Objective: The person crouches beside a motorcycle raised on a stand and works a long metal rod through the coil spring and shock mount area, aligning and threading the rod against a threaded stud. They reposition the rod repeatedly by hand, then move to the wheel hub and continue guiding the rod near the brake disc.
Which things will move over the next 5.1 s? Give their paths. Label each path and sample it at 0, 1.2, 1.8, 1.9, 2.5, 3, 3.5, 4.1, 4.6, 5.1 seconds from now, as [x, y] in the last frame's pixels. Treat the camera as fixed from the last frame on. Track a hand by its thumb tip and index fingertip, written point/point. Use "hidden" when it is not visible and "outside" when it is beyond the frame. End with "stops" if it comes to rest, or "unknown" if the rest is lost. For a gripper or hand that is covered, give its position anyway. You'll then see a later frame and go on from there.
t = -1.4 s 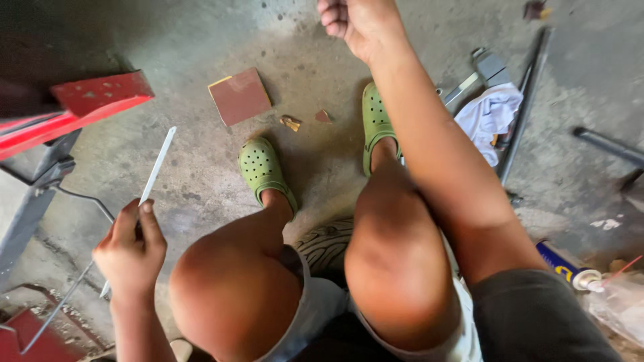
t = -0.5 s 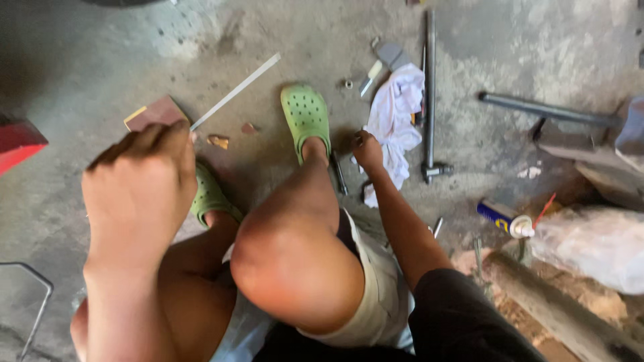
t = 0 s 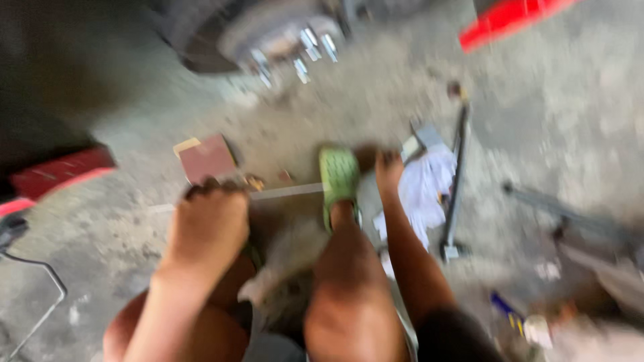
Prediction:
thin silver metal blade: [240, 198] [255, 209] [194, 188] [192, 183] [197, 151] [197, 153] stops
chrome lug nut: hidden hidden [282, 129] [280, 129] [269, 92] [260, 86] [266, 82] [264, 81] [264, 76] [266, 75]
left hand: [234, 205]/[243, 198] [262, 209]/[267, 208] [198, 182]/[206, 172] [192, 177]/[197, 166] [192, 154]/[197, 145] [194, 155]/[196, 151] [193, 161]/[197, 162] [195, 160]/[199, 158] [197, 157]/[201, 155] [201, 156]/[203, 154]
right hand: [374, 137]/[381, 142] [244, 70]/[257, 74] [252, 87]/[258, 87] [251, 82]/[258, 92] [259, 77]/[260, 59] [247, 72]/[262, 63] [272, 57]/[249, 77] [263, 64]/[259, 72] [267, 59]/[259, 78] [275, 59]/[262, 74]

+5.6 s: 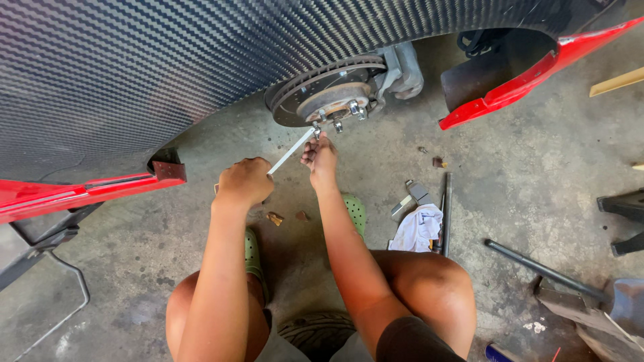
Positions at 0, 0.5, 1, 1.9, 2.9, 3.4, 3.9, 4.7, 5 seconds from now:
thin silver metal blade: [266, 176] [265, 177] [265, 179] [272, 181] [262, 167] [267, 162] [270, 159] [263, 163] [265, 162]
left hand: [266, 178]/[265, 179] [265, 178]/[264, 179] [265, 181]/[265, 181] [269, 182]/[269, 182] [266, 166]/[263, 165] [271, 161]/[270, 160] [274, 159]/[271, 160] [263, 165]/[259, 167] [267, 165]/[264, 164]
right hand: [326, 119]/[310, 132] [324, 117]/[308, 131] [324, 112]/[312, 129] [321, 114]/[315, 129] [321, 127]/[301, 137] [323, 118]/[303, 125] [321, 109]/[299, 116] [317, 110]/[302, 118] [315, 107]/[305, 122]

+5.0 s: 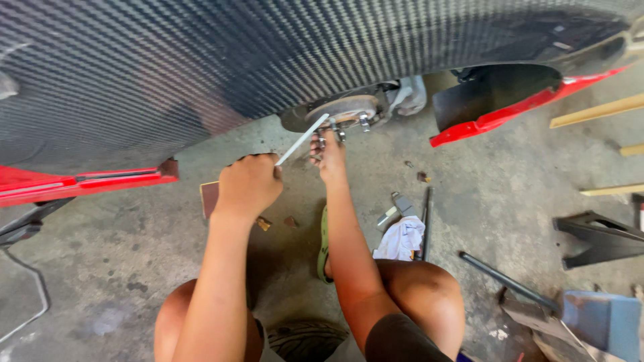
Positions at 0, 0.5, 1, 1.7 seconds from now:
thin silver metal blade: [274, 167] [285, 174] [271, 182] [285, 161]
left hand: [276, 169]/[272, 169] [290, 175]/[286, 175] [277, 183]/[271, 185] [293, 160]/[285, 156]
right hand: [323, 117]/[312, 130] [305, 131]/[306, 137] [319, 121]/[310, 129] [316, 127]/[312, 129]

